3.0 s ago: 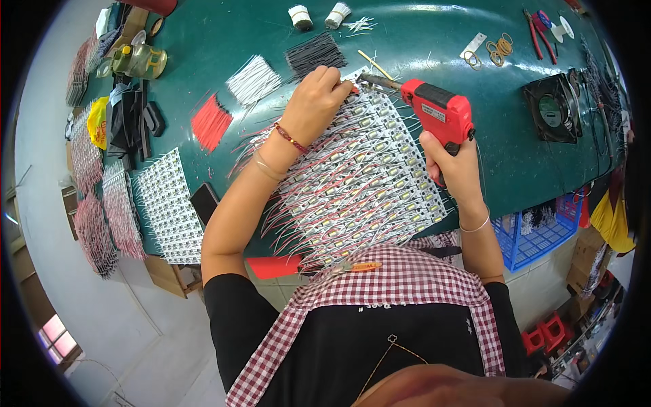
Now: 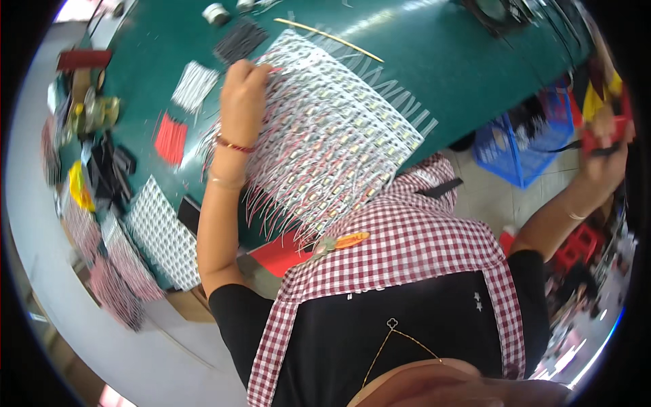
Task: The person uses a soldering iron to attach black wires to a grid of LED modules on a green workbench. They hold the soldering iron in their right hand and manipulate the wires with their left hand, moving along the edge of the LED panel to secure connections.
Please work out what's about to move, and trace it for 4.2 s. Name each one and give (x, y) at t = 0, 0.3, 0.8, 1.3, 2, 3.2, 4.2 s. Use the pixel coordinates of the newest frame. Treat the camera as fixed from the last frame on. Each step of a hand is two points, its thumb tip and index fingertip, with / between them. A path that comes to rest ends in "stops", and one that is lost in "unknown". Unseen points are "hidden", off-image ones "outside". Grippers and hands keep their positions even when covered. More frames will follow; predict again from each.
red soldering gun: (605, 127) (454, 34) (390, 47) (386, 55) (392, 49) (404, 34) (567, 49)
small bunch of red wires: (274, 69) (283, 60) (295, 60) (295, 62) (295, 64) (292, 66) (258, 90)
left hand: (261, 80)/(269, 69) (268, 69)/(277, 57) (281, 68)/(287, 59) (278, 70)/(288, 57) (276, 71)/(289, 58) (283, 70)/(286, 63) (241, 101)/(248, 93)

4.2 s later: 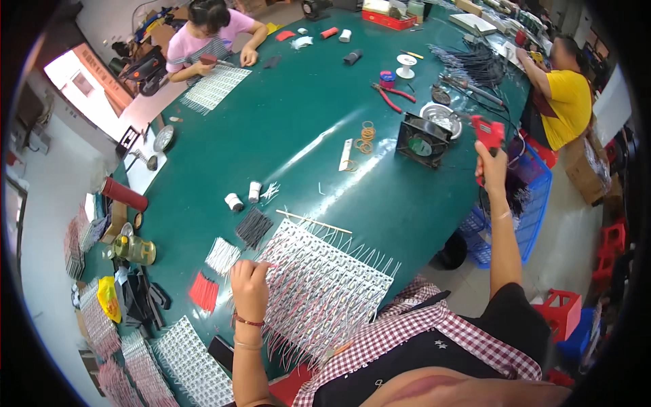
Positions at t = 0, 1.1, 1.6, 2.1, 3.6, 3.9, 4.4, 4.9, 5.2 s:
red soldering gun: (488, 135) (363, 234) (356, 240) (357, 242) (373, 247) (368, 250) (374, 245) (383, 234) (382, 237)
small bunch of red wires: (273, 266) (303, 247) (302, 248) (302, 249) (310, 254) stops
left hand: (261, 272)/(266, 267) (292, 256)/(300, 247) (294, 255)/(300, 247) (296, 255)/(296, 251) (301, 261)/(308, 252) stops
right hand: (480, 143)/(480, 146) (361, 257)/(367, 259) (354, 261)/(363, 262) (354, 263)/(362, 260) (369, 270)/(377, 273) (364, 271)/(373, 272) (369, 270)/(377, 271) (378, 257)/(375, 250) (378, 260)/(381, 265)

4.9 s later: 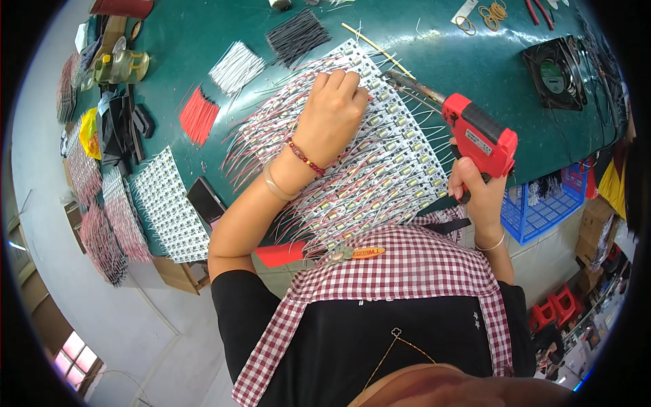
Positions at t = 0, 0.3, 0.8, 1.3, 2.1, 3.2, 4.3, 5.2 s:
red soldering gun: (478, 132) (478, 137) (466, 157) (465, 157) (488, 175) (474, 180) (475, 195) (473, 208)
small bunch of red wires: (369, 97) (368, 97) (376, 108) (376, 109) (387, 113) (385, 120) (393, 132) (401, 144)
left hand: (357, 103)/(364, 95) (353, 97)/(361, 93) (359, 113)/(374, 106) (363, 114)/(373, 107) (365, 121)/(380, 111) (370, 124)/(382, 118) (380, 138)/(386, 131) (383, 149)/(398, 142)
right hand: (460, 157)/(454, 142) (461, 161)/(456, 167) (447, 180)/(446, 175) (442, 184)/(446, 182) (473, 195)/(462, 181) (450, 200)/(450, 196) (454, 212)/(452, 195) (449, 226)/(448, 222)

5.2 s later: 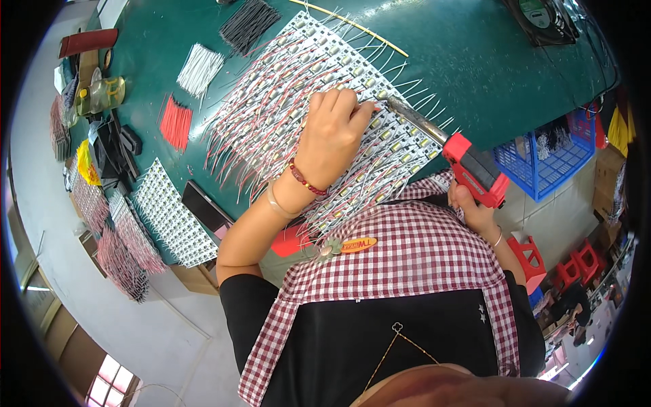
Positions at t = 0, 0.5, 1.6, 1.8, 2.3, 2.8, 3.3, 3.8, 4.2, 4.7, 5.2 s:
red soldering gun: (474, 168) (480, 166) (479, 170) (481, 175) (475, 180) (481, 181) (485, 183) (482, 189) (476, 187) (482, 188) (483, 197)
small bunch of red wires: (377, 109) (378, 109) (377, 109) (387, 120) (387, 120) (387, 121) (390, 123) (398, 129) (394, 128) hidden hidden
left hand: (359, 118)/(374, 107) (363, 117)/(374, 107) (363, 119)/(373, 109) (370, 128)/(382, 118) (372, 127)/(382, 118) (375, 128)/(382, 118) (369, 131)/(383, 122) (376, 138)/(394, 128) (378, 138)/(391, 129) (379, 138)/(388, 127) (390, 152)/(398, 137)
right hand: (450, 190)/(448, 186) (459, 188)/(456, 175) (458, 190)/(454, 173) (459, 196)/(455, 177) (455, 197)/(453, 198) (456, 199)/(452, 196) (461, 202)/(457, 203) (460, 207)/(456, 205) (454, 205)/(454, 197) (458, 207)/(456, 201) (459, 215)/(458, 213)

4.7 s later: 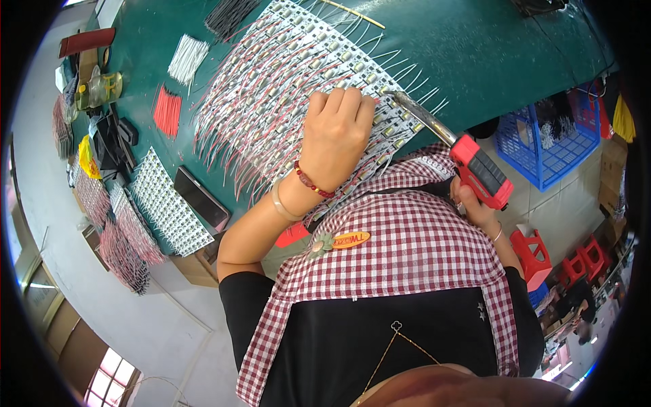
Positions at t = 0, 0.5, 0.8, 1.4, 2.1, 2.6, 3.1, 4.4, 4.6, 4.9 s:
red soldering gun: (480, 169) (482, 180) (481, 179) (487, 180) (485, 192) (486, 194) (487, 194) (493, 196) (489, 199) (489, 200)
left hand: (362, 114)/(371, 102) (374, 128)/(382, 112) (374, 127)/(383, 112) (372, 123)/(385, 113) (382, 138)/(391, 125) (385, 137)/(389, 123) (382, 134)/(393, 124) (386, 139)/(400, 132) stops
right hand: (454, 189)/(452, 183) (456, 198)/(456, 197) (456, 198)/(455, 193) (461, 199)/(459, 196) (461, 209)/(459, 204) (459, 212)/(459, 205) (460, 212)/(459, 204) (465, 212)/(462, 207) (463, 216)/(462, 211) (463, 217)/(463, 210)

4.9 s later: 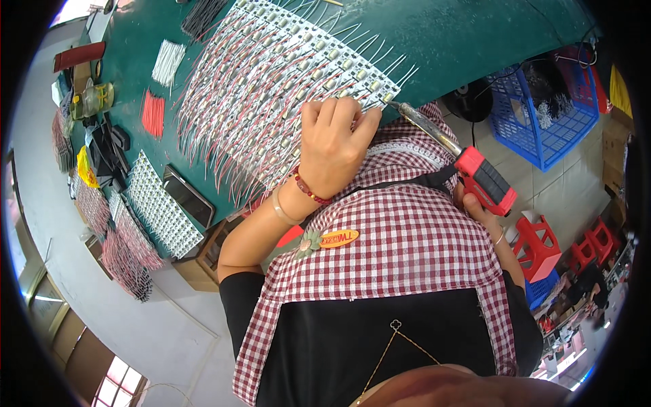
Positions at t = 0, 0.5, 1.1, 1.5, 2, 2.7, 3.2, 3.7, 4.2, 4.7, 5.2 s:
red soldering gun: (485, 179) (483, 178) (489, 178) (515, 150) (532, 94) (580, 98) (595, 61) (581, 47) (548, 16) (540, 28) (556, 54)
LED panel with red and white wires: (280, 90) (280, 90) (280, 90) (280, 90) (270, 97) (97, 194) (91, 247) (131, 230) (127, 243) stops
LED panel with white wires: (156, 208) (156, 208) (156, 208) (156, 208) (156, 208) (156, 208) (156, 208) (156, 208) (156, 208) (164, 207) (167, 255)
left hand: (362, 122)/(376, 113) (362, 120)/(377, 111) (361, 118)/(374, 109) (356, 138)/(365, 104) (325, 147)/(331, 112) (69, 263)/(51, 250) (79, 264)/(78, 265) (130, 213)/(127, 215) (187, 204)/(162, 208) (197, 228)/(193, 226) (192, 291)/(178, 287)
right hand: (458, 199)/(458, 192) (456, 197)/(455, 192) (463, 197)/(460, 192) (501, 172)/(483, 135) (525, 115)/(493, 79) (572, 101)/(549, 61) (584, 61)/(558, 20) (574, 63)/(549, 17) (544, 26)/outside (536, 33)/(502, 9) (552, 58)/(525, 31)

